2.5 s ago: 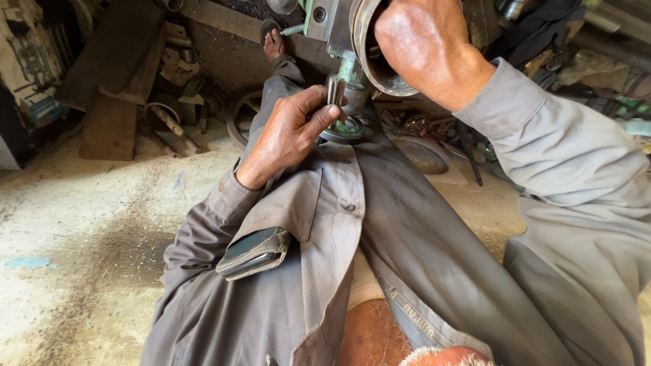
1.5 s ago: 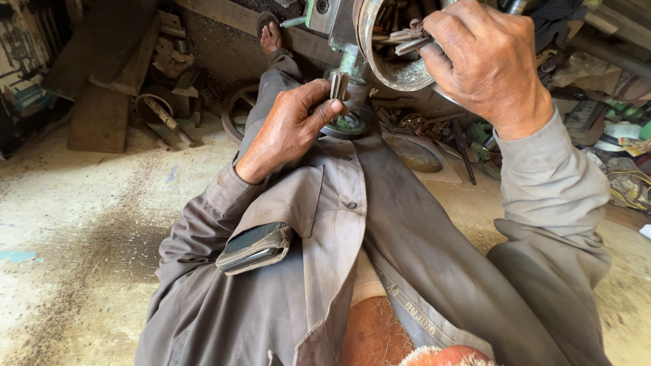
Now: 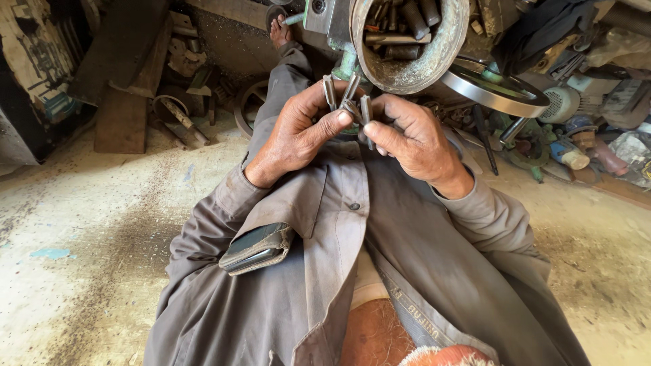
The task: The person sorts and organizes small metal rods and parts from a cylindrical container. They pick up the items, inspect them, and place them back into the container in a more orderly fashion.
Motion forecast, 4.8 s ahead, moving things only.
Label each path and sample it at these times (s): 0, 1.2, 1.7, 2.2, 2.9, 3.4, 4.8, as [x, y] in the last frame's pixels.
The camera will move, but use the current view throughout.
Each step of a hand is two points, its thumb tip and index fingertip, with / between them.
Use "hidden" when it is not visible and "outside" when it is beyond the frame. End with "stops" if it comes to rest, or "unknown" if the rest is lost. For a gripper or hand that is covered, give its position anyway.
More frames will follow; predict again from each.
bunch of steel taps: [342, 95] [339, 85] [328, 87] [320, 84] [318, 78] [317, 79] [312, 79]
short fluted steel tap: [366, 112] [359, 99] hidden hidden hidden hidden hidden
left hand: [351, 117]/[361, 93] [346, 102]/[355, 86] [346, 107]/[347, 96] [336, 96]/[339, 91] [334, 90]/[337, 86] stops
right hand: [370, 127]/[363, 120] [356, 118]/[364, 107] [337, 119]/[353, 109] outside [497, 22]/[474, 29] [413, 14]/[416, 17] [404, 1]/[405, 7]

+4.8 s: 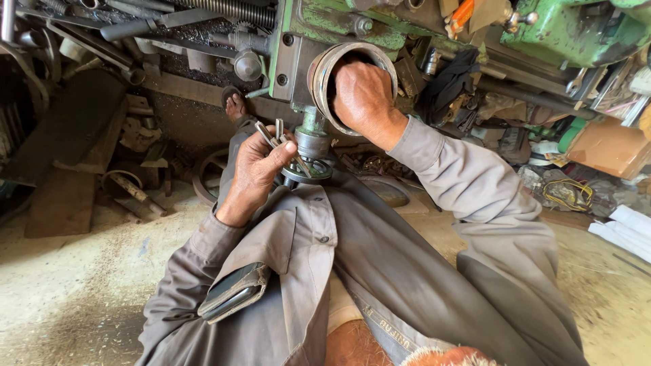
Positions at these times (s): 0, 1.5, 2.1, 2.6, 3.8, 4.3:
long thin steel rod: hidden [368, 103] [379, 99] [396, 103] hidden hidden
right hand: [341, 81]/[342, 85] [386, 108]/[394, 90] [392, 100]/[389, 96] [395, 96]/[395, 99] [344, 106]/[349, 109] [353, 99]/[357, 85]

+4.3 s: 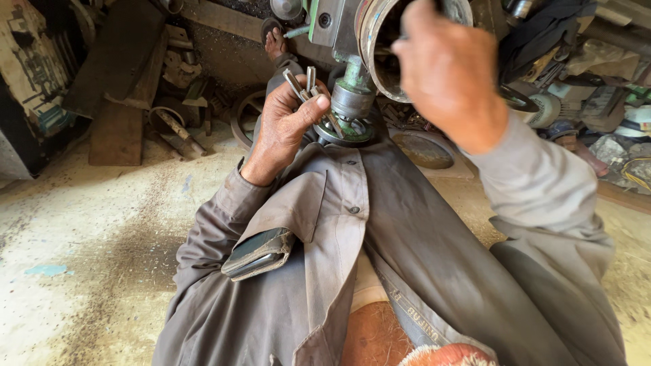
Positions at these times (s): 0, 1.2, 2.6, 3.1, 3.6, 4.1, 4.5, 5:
right hand: [409, 44]/[417, 25] [455, 73]/[458, 65] [421, 49]/[410, 41] [504, 42]/[485, 38] [468, 66]/[444, 59] [399, 58]/[400, 51] [434, 58]/[433, 55] [467, 48]/[461, 50]

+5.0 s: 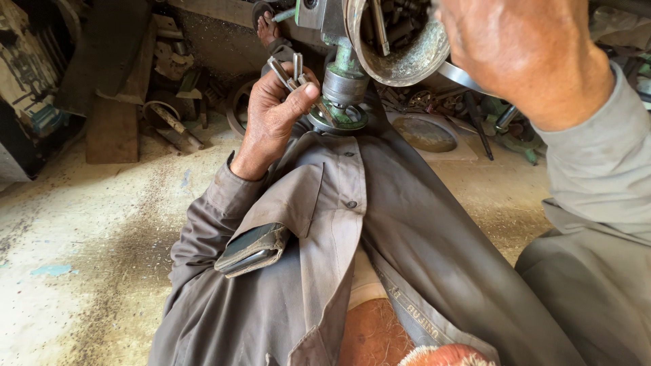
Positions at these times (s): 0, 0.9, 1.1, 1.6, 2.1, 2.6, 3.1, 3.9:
bunch of steel taps: [292, 78] [289, 79] [292, 79] [296, 79] [298, 80] [310, 72] [357, 32] outside
stubby metal part: hidden hidden hidden [486, 3] [477, 18] [455, 33] [428, 7] hidden
short thin steel pin: hidden hidden hidden hidden [476, 7] [436, 13] outside hidden
left hand: [314, 89]/[314, 88] [311, 90]/[312, 90] [314, 90]/[314, 91] [318, 90]/[318, 88] [320, 92]/[319, 92] [333, 83]/[332, 79] [378, 52]/[379, 39] [383, 15]/[360, 3]
right hand: [466, 16]/[460, 18] [471, 39]/[469, 36] [474, 29]/[471, 28] [495, 4]/[489, 3] [484, 20]/[454, 3] [470, 36]/outside [424, 16]/outside [442, 24]/[448, 1]

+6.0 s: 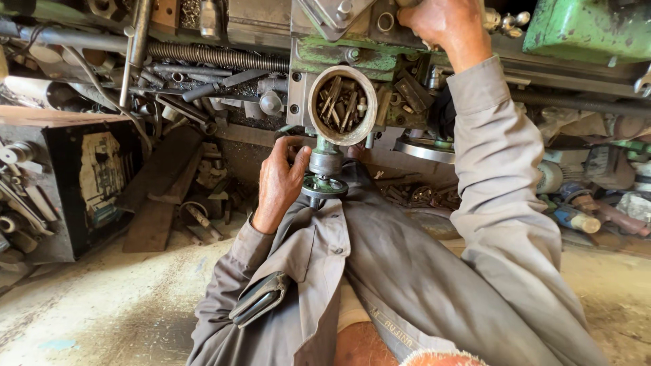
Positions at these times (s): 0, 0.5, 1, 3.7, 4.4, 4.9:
grey cylindrical metal container: [342, 105] [342, 105] [342, 105] [345, 117] [345, 121] [352, 118]
small pinkish-brown case: hidden hidden [375, 73] [339, 107] [340, 123] [340, 123]
left hand: [308, 148]/[299, 140] [310, 149]/[302, 141] [315, 130]/[302, 111] [323, 131]/[310, 104] [321, 134]/[307, 104] [338, 115]/[364, 90]

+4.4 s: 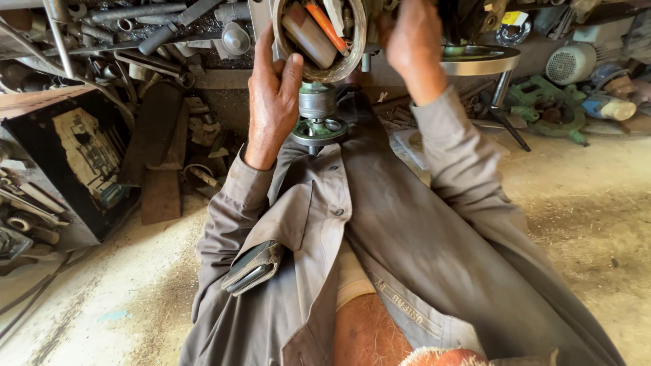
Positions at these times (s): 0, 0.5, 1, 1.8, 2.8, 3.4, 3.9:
grey cylindrical metal container: [319, 33] [325, 26] [316, 36] [319, 26] [337, 20] [337, 13] [335, 13]
flat pale grey case: hidden hidden [348, 12] [322, 13] [322, 13] hidden hidden
grey box with yellow label: hidden hidden hidden hidden outside [329, 14] [320, 21]
left hand: [296, 57]/[271, 19] [310, 26]/outside outside [288, 22]/outside [238, 8]/outside [321, 56]/outside [330, 61]/outside
right hand: outside outside [358, 20]/outside [336, 18]/outside [433, 9]/outside [344, 17]/outside [315, 72]/outside

